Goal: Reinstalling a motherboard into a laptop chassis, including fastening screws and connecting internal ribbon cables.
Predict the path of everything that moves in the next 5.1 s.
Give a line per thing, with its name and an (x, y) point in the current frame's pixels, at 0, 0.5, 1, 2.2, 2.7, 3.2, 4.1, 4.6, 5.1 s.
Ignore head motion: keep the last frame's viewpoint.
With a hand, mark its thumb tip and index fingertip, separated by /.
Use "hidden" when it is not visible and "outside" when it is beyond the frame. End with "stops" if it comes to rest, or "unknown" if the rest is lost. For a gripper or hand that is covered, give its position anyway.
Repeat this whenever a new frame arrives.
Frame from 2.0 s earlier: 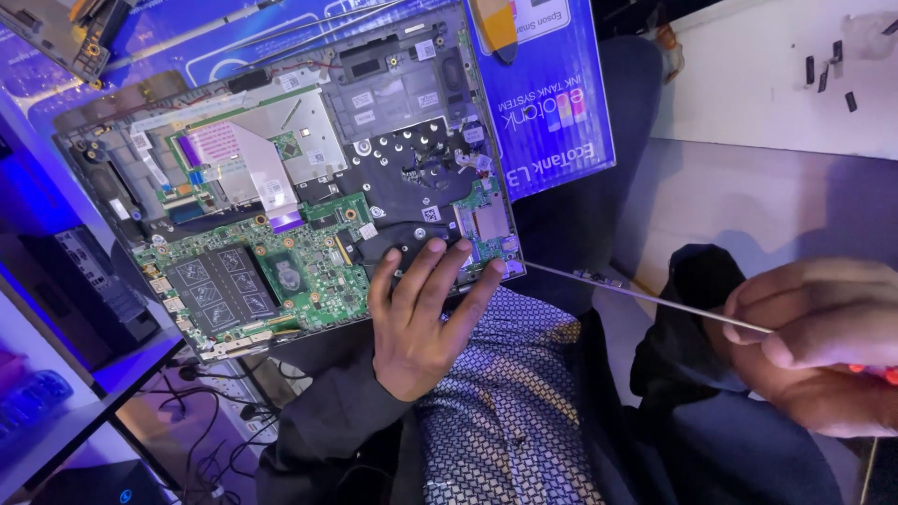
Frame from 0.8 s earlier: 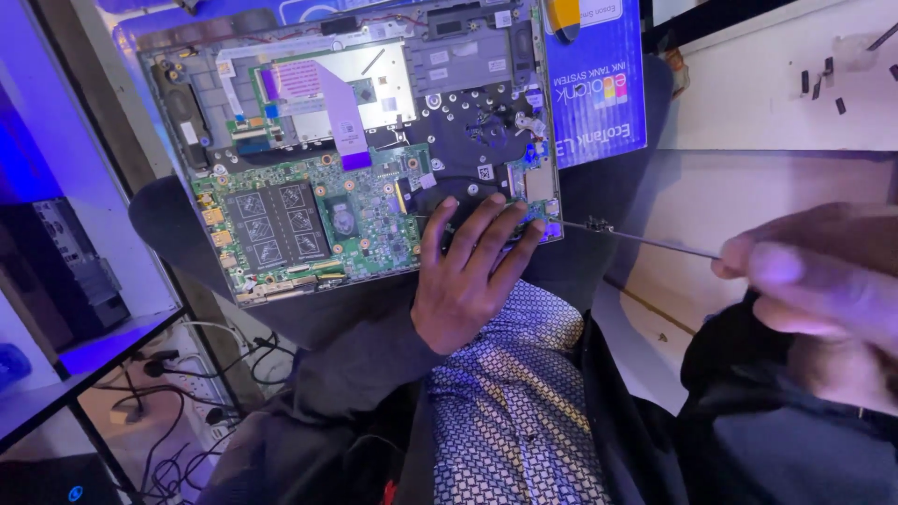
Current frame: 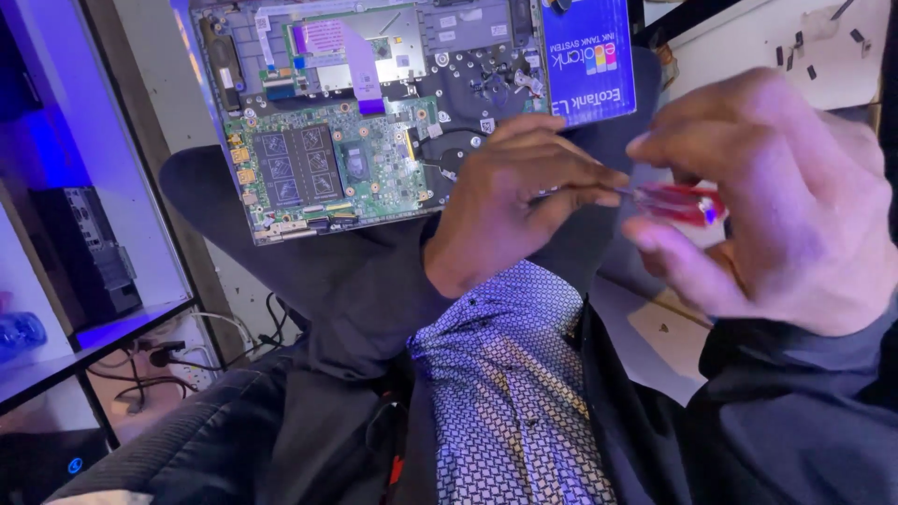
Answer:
long red-handled screwdriver: (645, 198) (682, 156) (754, 131) (740, 154) (752, 158) (760, 143) (737, 144) (723, 200) (765, 179)
left hand: (604, 200)/(615, 190) (604, 181)/(618, 164) (550, 190)/(551, 143) (579, 176)/(594, 149) (594, 183)/(607, 155) (589, 192)/(596, 163) (578, 182)/(585, 150) (575, 184)/(584, 170) (513, 184)/(502, 169)
right hand: (619, 210)/(654, 141) (641, 159)/(702, 80) (822, 116)/(827, 74) (826, 154)/(818, 120) (836, 157)/(820, 131) (871, 128)/(830, 114) (876, 127)/(826, 108) (831, 233)/(813, 193) outside

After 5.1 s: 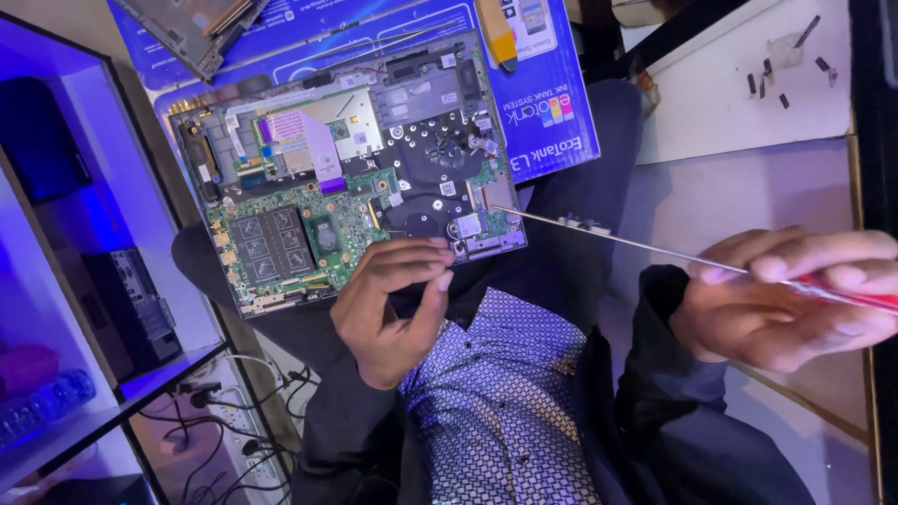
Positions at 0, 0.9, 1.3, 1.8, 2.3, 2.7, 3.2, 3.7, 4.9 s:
long red-handled screwdriver: (702, 261) (608, 268) (602, 275) (598, 278) (599, 302) (681, 268) (693, 243) (674, 249) (693, 292)
left hand: (451, 275)/(434, 269) (413, 282)/(391, 286) (417, 292)/(394, 287) (410, 287)/(396, 284) (415, 299)/(395, 290) (469, 288)/(436, 269) (490, 258)/(498, 234) (496, 257)/(502, 235) (500, 265)/(483, 246)
right hand: (857, 329)/(834, 278) (776, 285)/(721, 243) (770, 295)/(729, 255) (759, 311)/(724, 261) (781, 348)/(742, 308) (871, 346)/(830, 289) (811, 255)/(824, 190) (752, 266)/(788, 198) (876, 373)/(872, 285)

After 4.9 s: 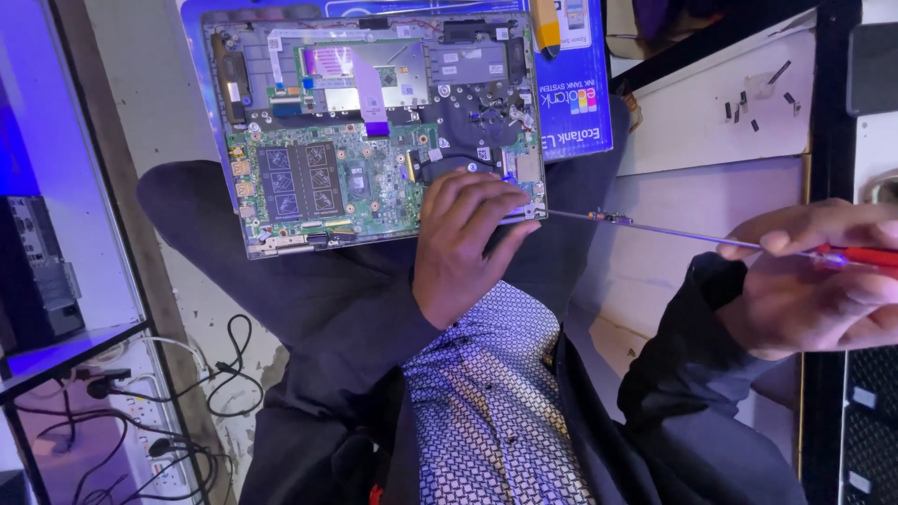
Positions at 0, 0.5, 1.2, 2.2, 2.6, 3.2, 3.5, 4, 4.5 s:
long red-handled screwdriver: (723, 241) (727, 264) (719, 263) (725, 241) (708, 226) (680, 210) (675, 206) (634, 219) (665, 230)
left hand: (532, 221)/(524, 196) (524, 216)/(524, 210) (524, 216)/(526, 210) (526, 230)/(525, 192) (512, 216)/(525, 195) (516, 213)/(528, 193) (519, 215)/(533, 193) (526, 224)/(536, 207) (527, 226)/(538, 207)
right hand: (875, 296)/(883, 221) outside/(887, 276) (882, 318)/(855, 279) (831, 290)/(834, 230) (788, 249)/(807, 203) (713, 202)/(787, 181) (703, 217)/(744, 153) (725, 209)/(676, 162) (742, 223)/(759, 194)

